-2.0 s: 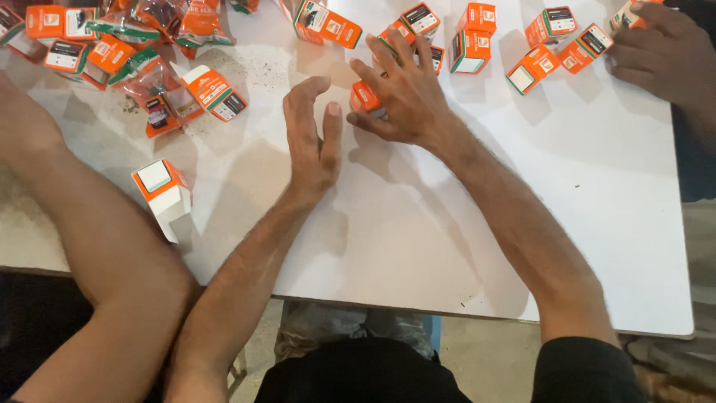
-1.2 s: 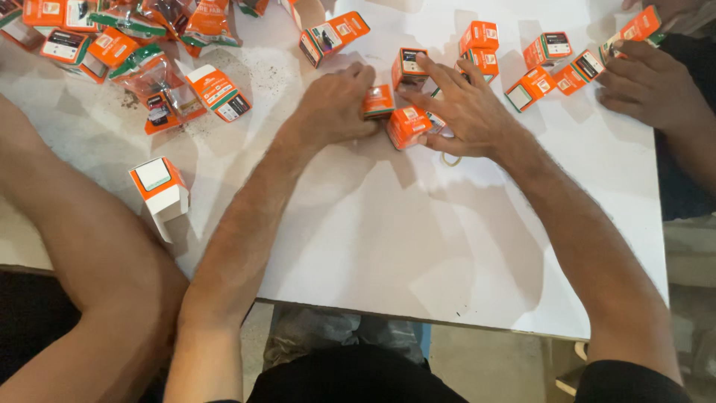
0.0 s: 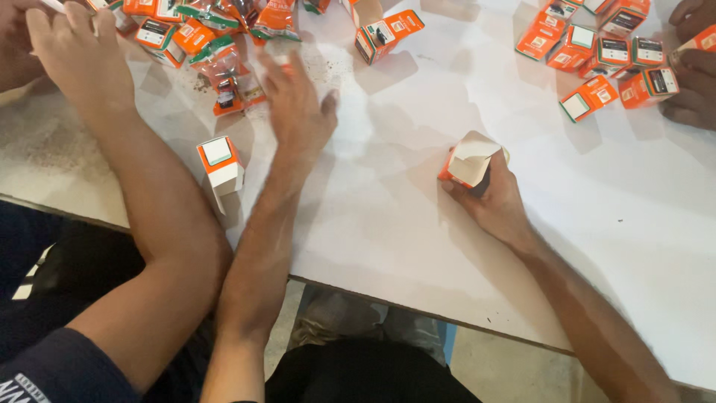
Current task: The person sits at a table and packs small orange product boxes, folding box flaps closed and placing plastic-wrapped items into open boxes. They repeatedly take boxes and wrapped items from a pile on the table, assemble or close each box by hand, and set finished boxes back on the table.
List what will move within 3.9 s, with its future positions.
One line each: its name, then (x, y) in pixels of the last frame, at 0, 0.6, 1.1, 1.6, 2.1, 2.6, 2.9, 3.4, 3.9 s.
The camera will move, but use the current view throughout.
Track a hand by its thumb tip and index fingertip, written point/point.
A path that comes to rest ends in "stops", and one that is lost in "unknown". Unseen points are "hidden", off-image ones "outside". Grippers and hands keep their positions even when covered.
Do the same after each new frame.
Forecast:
small orange product box: (470, 162) (460, 174) (448, 181) (450, 176) (448, 171) (443, 176) (442, 176) (440, 177) (447, 181)
plastic-wrapped item in orange packet: (227, 76) (338, 100) (423, 126) (461, 182) (456, 175) (448, 180) (449, 179) hidden hidden
left hand: (341, 89)/(293, 42) (348, 126)/(350, 96) (412, 139)/(399, 112) (447, 210)/(449, 186) (454, 194)/(450, 179) (440, 173)/(439, 164) (439, 166)/(435, 161) (441, 175)/(436, 168) (437, 188)/(451, 168)
right hand: (446, 185)/(465, 147) (441, 194)/(461, 159) (435, 208)/(451, 178) (438, 203)/(450, 168) (436, 207)/(451, 167) (432, 206)/(451, 169) (435, 203)/(459, 164) (437, 204)/(447, 179) (440, 200)/(463, 178)

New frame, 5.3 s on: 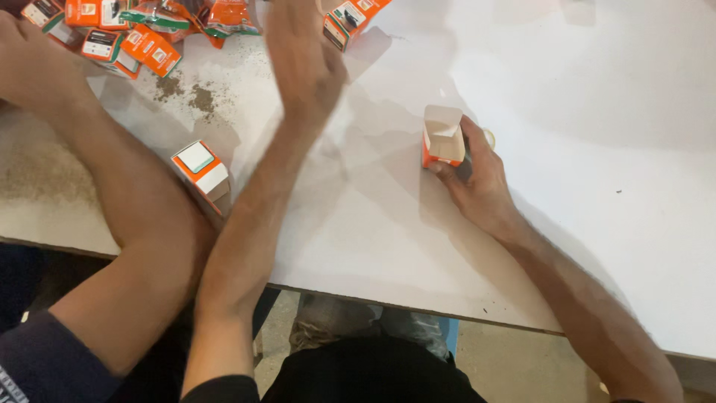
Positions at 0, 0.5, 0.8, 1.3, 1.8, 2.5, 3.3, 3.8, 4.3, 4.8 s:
small orange product box: (443, 139) (435, 149) (456, 168) (442, 153) (434, 152) (436, 156) (473, 109) (561, 31) stops
small orange product box: (352, 19) (352, 19) (352, 19) (352, 19) (352, 19) (352, 19) (352, 19) (465, 104) (455, 115) (453, 153)
small orange product box: hidden (336, 10) (336, 10) (336, 10) (336, 10) (336, 10) (336, 10) (336, 10) (354, 54) (337, 61)
plastic-wrapped item in orange packet: hidden (354, 77) (438, 157) (434, 153) hidden hidden hidden hidden hidden hidden
plastic-wrapped item in orange packet: hidden hidden hidden hidden hidden hidden hidden hidden (326, 12) (445, 148)
left hand: (320, 38)/outside (348, 90)/(352, 67) (425, 158)/(412, 167) (437, 147)/(437, 125) (428, 142)/(425, 133) (429, 178)/(437, 151) (413, 134)/(415, 99) (430, 84)/(440, 59) (340, 25)/(327, 3) (423, 148)/(433, 140)
right hand: (434, 163)/(457, 116) (432, 177)/(434, 144) (433, 181)/(437, 145) (425, 181)/(436, 140) (431, 176)/(439, 141) (431, 176)/(453, 144) (457, 136)/(476, 107) (461, 126)/(490, 72) (439, 146)/(461, 98) (434, 170)/(447, 134)

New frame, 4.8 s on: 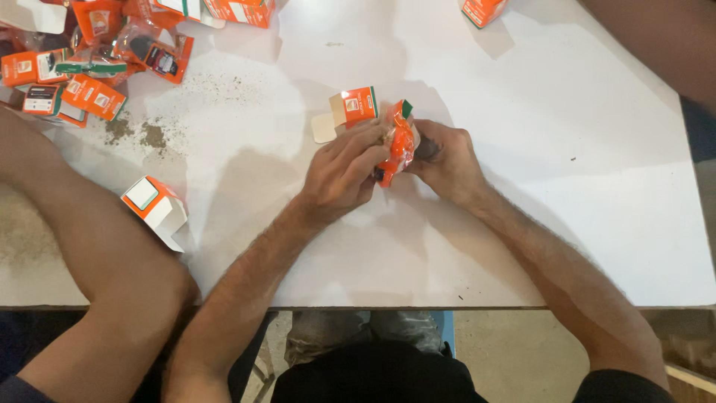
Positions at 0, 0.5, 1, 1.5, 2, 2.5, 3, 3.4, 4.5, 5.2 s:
small orange product box: (412, 146) (404, 140) (396, 142) (387, 144) (389, 142) (390, 143) (393, 146) (388, 144) (507, 31) (507, 31)
small orange product box: (349, 110) (349, 110) (349, 110) (349, 110) (349, 110) (349, 110) (349, 110) (349, 110) (391, 142) (398, 131)
plastic-wrapped item in orange packet: hidden hidden hidden hidden hidden (305, 91) (305, 91) (305, 91) (335, 117) (396, 135)
left hand: (377, 147)/(380, 138) (393, 132)/(386, 117) (389, 114)/(378, 106) (390, 124)/(388, 131) (390, 127)/(389, 129) (384, 162)/(390, 133) (383, 163)/(389, 153) (378, 162)/(386, 145) (346, 122)/(330, 109) (401, 150)/(388, 137)
right hand: (397, 165)/(403, 128) (393, 165)/(399, 129) (395, 161)/(403, 123) (394, 165)/(396, 140) (395, 162)/(407, 134) (394, 160)/(416, 129) (393, 163)/(404, 138) (406, 156)/(405, 145) (394, 172)/(399, 140) (390, 170)/(393, 135)

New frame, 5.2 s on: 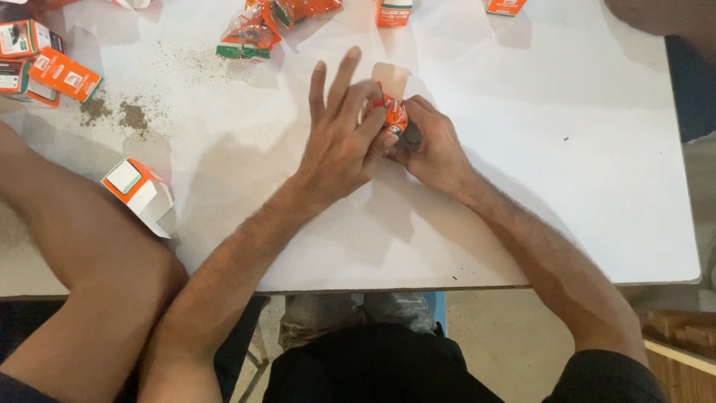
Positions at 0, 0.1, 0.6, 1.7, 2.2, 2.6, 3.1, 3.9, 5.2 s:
small orange product box: (390, 110) (390, 109) (389, 108) (389, 122) (382, 114) (379, 116) (380, 125) (386, 126) (480, 11)
small orange product box: (394, 12) (394, 12) (394, 12) (394, 12) (394, 12) (394, 12) (394, 12) (394, 12) (388, 101)
plastic-wrapped item in orange packet: (388, 114) (387, 115) (384, 110) (393, 129) (385, 120) (382, 123) hidden hidden hidden
left hand: (393, 130)/(380, 117) (391, 119)/(380, 118) (397, 120)/(373, 89) (391, 126)/(392, 121) (375, 114)/(365, 95) (374, 101)/(368, 107) (372, 108)/(373, 113) (381, 148)/(382, 132) (322, 22)/outside
right hand: (381, 151)/(385, 115) (381, 154)/(387, 115) (383, 150)/(391, 114) (384, 152)/(390, 113) (380, 149)/(386, 102) (387, 150)/(390, 94) (387, 152)/(390, 122) (388, 146)/(404, 119) (389, 132)/(410, 72)

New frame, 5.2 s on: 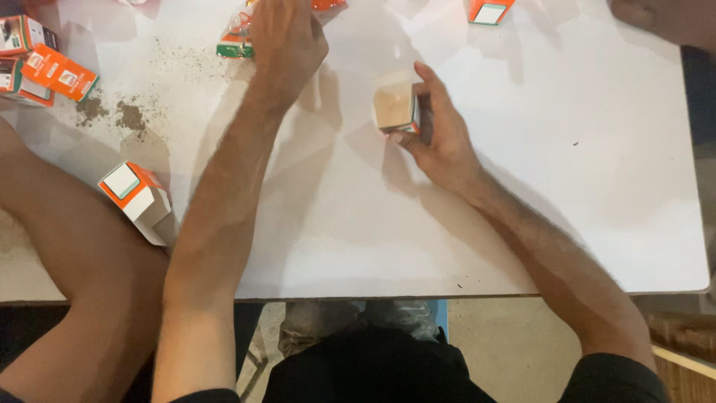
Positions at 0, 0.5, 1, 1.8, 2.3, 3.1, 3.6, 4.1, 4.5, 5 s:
small orange product box: (396, 106) (396, 121) (400, 120) (385, 123) (389, 131) (450, 39) hidden hidden hidden hidden
small orange product box: hidden hidden hidden hidden hidden hidden (453, 56) (434, 89) (401, 123) (408, 123)
plastic-wrapped item in orange packet: (324, 6) (347, 70) (399, 124) (384, 123) hidden hidden hidden hidden hidden hidden
plastic-wrapped item in orange packet: (237, 36) (237, 36) (237, 36) (237, 36) (237, 36) (237, 36) (237, 36) (237, 36) (284, 50) (409, 139)
left hand: (325, 19)/outside (361, 99)/(346, 84) (401, 138)/(400, 112) (368, 113)/(379, 110) (386, 147)/(389, 126) (380, 82)/(379, 53) (421, 35)/(452, 18) outside (287, 62)/(270, 32) (392, 141)/(390, 135)
right hand: (394, 134)/(415, 73) (395, 148)/(398, 114) (391, 150)/(397, 116) (394, 152)/(388, 115) (397, 147)/(417, 112) (434, 86)/(468, 31) (472, 56)/(487, 29) (427, 105)/(438, 57) (395, 148)/(392, 105) (403, 159)/(391, 108)

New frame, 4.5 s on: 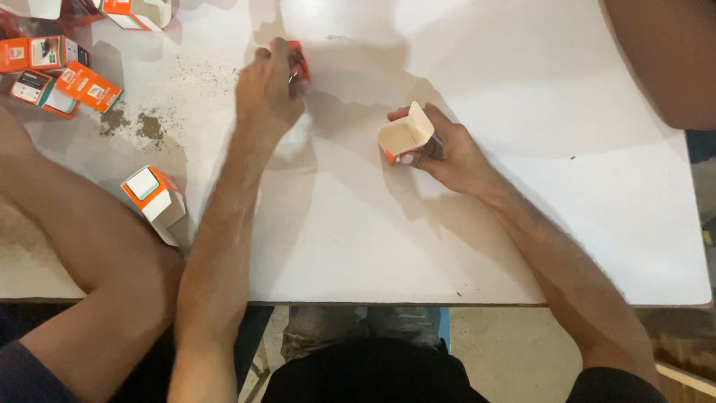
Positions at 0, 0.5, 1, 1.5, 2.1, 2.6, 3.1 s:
small orange product box: (405, 137) (411, 136) (394, 142) (392, 145) (391, 143) (398, 147) (395, 150)
plastic-wrapped item in orange packet: (296, 67) (405, 147) (397, 152) (389, 137) (380, 133) hidden hidden
left hand: (298, 79)/(284, 51) (396, 153)/(394, 146) (391, 161)/(398, 137) (387, 143)/(374, 109) (387, 136)/(378, 124) (393, 165)/(390, 150) (390, 162)/(388, 156)
right hand: (398, 160)/(397, 119) (407, 171)/(395, 122) (389, 179)/(387, 127) (396, 175)/(393, 118) (392, 167)/(392, 126) (400, 170)/(415, 121) (400, 172)/(400, 131)

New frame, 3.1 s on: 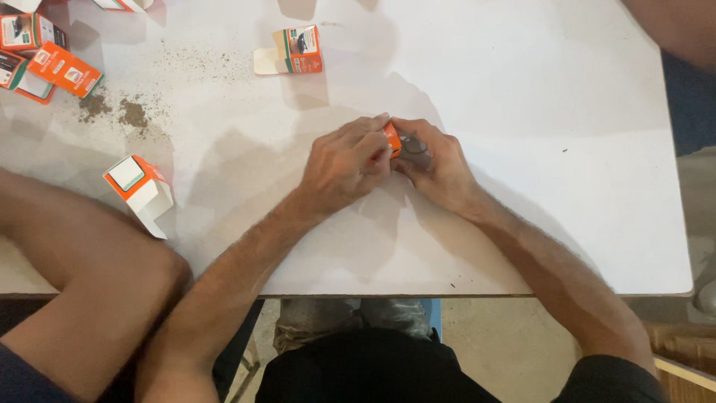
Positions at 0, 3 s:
left hand: (384, 152)/(382, 146) outside
right hand: (394, 163)/(394, 121) (422, 148)/(440, 108)

